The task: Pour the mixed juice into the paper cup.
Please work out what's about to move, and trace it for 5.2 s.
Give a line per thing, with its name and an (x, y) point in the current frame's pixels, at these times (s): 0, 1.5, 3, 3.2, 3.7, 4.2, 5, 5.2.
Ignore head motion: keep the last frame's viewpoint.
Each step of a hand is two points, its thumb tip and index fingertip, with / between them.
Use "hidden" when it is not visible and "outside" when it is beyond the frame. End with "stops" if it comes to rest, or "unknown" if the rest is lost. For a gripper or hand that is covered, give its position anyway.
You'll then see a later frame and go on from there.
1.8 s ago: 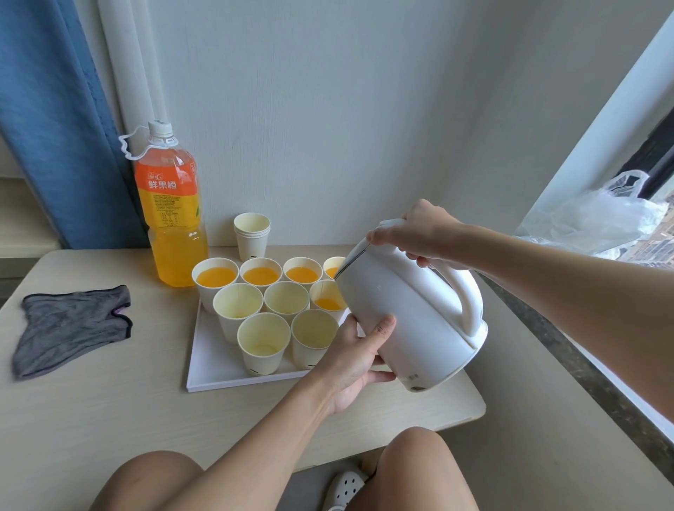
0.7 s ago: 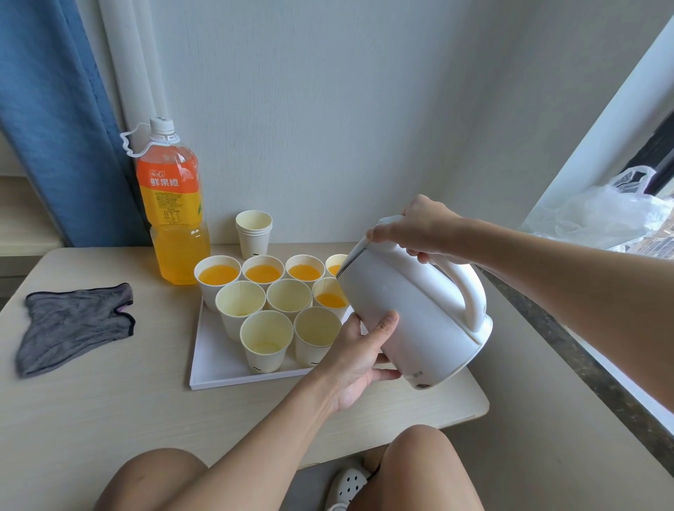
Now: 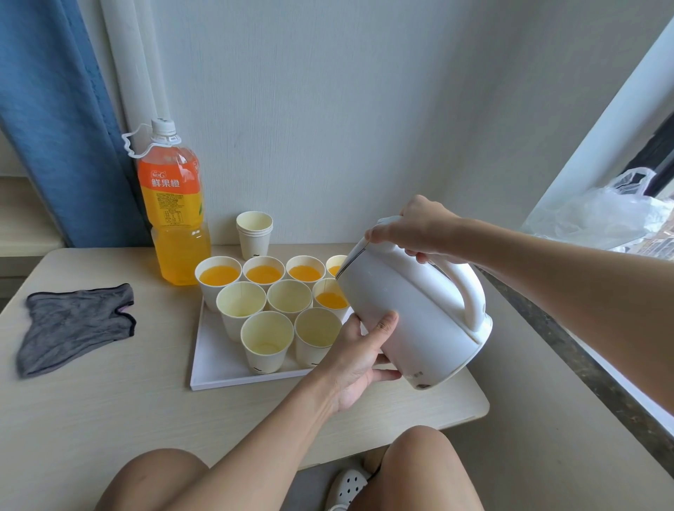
white electric kettle: (412, 308) (411, 307) (374, 294) (365, 293) (365, 295) (364, 290) stops
left hand: (394, 314)/(388, 311) (397, 314)/(391, 314) (362, 303)/(353, 298) (354, 303)/(348, 299) (354, 303)/(350, 304) (352, 300)/(352, 299) stops
right hand: (368, 235)/(397, 243) (366, 236)/(396, 242) (324, 220)/(359, 221) (312, 220)/(348, 219) (304, 227)/(339, 223) (303, 223)/(337, 221) stops

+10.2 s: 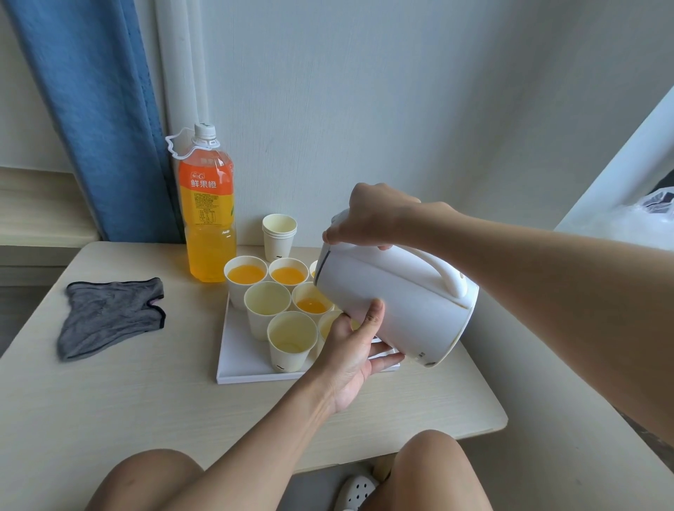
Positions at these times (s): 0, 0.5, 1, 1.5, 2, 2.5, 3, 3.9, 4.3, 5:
white electric kettle: (396, 293) (395, 292) (393, 289) (393, 288) (393, 288) (391, 286) (389, 284) (391, 289) (397, 301) (237, 345)
left hand: (383, 305)/(386, 308) (383, 305)/(385, 305) (382, 302)/(385, 303) (381, 299)/(387, 301) (382, 299)/(389, 303) (381, 295)/(389, 302) (379, 294)/(389, 301) (387, 297)/(378, 299) (385, 321)/(372, 306) (168, 283)/(193, 306)
right hand: (332, 233)/(358, 231) (327, 232)/(355, 229) (322, 233)/(350, 229) (321, 234)/(348, 228) (322, 236)/(346, 231) (318, 237)/(340, 229) (316, 236)/(337, 229) (325, 226)/(354, 227) (376, 225)/(408, 247) (238, 260)/(262, 306)

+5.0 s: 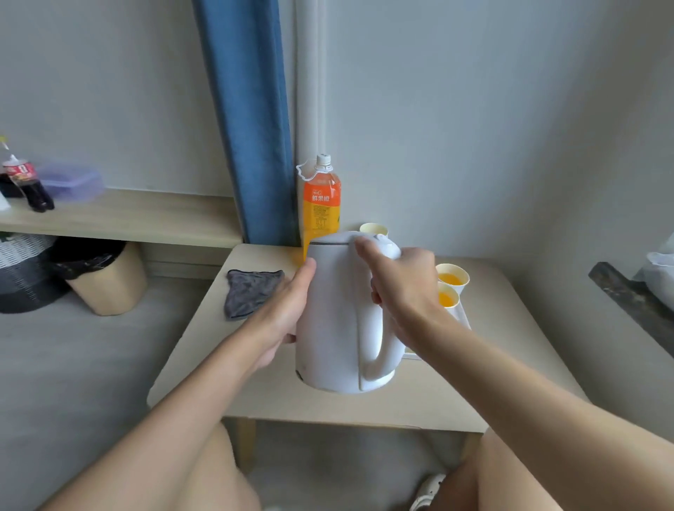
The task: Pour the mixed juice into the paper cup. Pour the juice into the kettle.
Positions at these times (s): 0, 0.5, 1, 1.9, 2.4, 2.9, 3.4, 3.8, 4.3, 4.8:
white electric kettle: (345, 314) (285, 326) (279, 314) (272, 313) (257, 313) (249, 304) stops
large orange juice bottle: (321, 214) (321, 214) (321, 214) (321, 214) (321, 214) (324, 217) (327, 225) (325, 198) (351, 227) (355, 348)
left hand: (312, 257)/(324, 276) (272, 269)/(255, 285) (277, 284)/(270, 260) (259, 299)/(240, 285) (266, 265)/(276, 262) (336, 185)/(310, 190) (345, 194)/(306, 198) (334, 167)/(311, 169) (393, 169)/(348, 148) (372, 334)/(376, 283)
right hand: (359, 240)/(372, 273) (265, 297)/(279, 310) (246, 320)/(255, 321) (229, 337)/(232, 317) (300, 293)/(289, 296) (341, 167)/(335, 170) (317, 159)/(324, 163) (329, 124)/(335, 133) (357, 94)/(372, 107) (354, 251)/(372, 258)

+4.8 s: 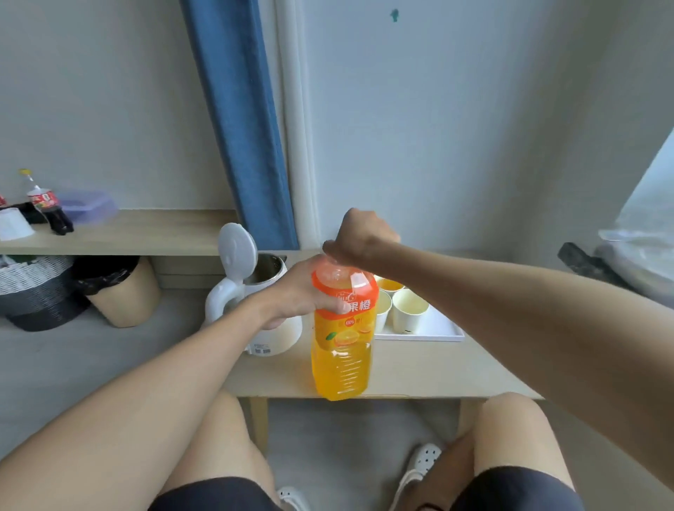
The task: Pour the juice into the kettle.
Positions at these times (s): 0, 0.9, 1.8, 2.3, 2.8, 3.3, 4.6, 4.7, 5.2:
white bottle cap: hidden hidden hidden hidden hidden hidden (344, 236) (347, 227) (423, 292)
left hand: (352, 309)/(354, 269) (377, 275)/(361, 257) (375, 272)/(363, 248) (377, 272)/(363, 249) (377, 274)/(362, 246) (377, 275)/(363, 248) (377, 275)/(363, 247) (379, 275)/(364, 250) (370, 336)/(326, 289)
right hand: (334, 244)/(347, 247) (329, 231)/(362, 247) (332, 242)/(352, 242) (339, 253)/(345, 248) (343, 255)/(338, 249) (339, 254)/(340, 246) (344, 249)/(331, 238) (343, 236)/(332, 222) (410, 293)/(416, 287)

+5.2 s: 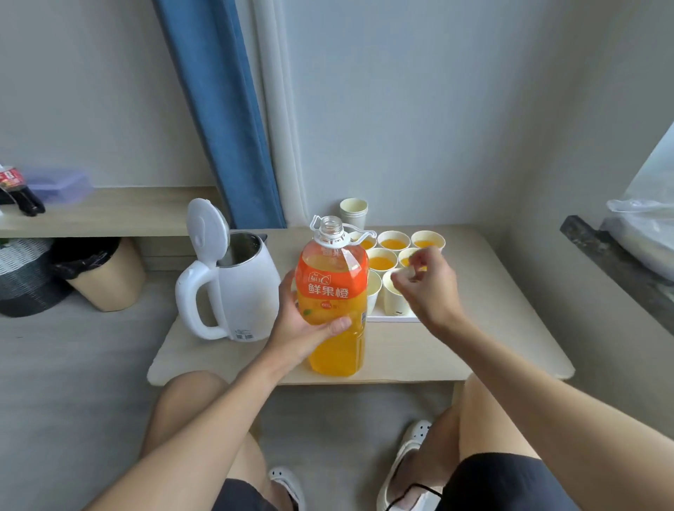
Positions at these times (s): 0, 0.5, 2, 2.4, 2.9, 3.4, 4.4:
large orange juice bottle: (333, 300) (338, 295) (329, 287) (324, 289) (331, 292) (350, 302) (347, 280)
white bottle cap: (413, 272) (416, 334) hidden hidden hidden hidden hidden
left hand: (355, 321)/(307, 270) (355, 331)/(334, 293) (285, 256)/(279, 243) (262, 232)/(283, 223) (255, 227)/(287, 220) (278, 237)/(286, 229) (273, 243)/(279, 240)
right hand: (400, 273)/(406, 266) (416, 337)/(419, 327) (309, 301)/(338, 211) (300, 304)/(325, 214) (307, 308)/(325, 220) (322, 313)/(325, 224) (314, 299)/(296, 227)

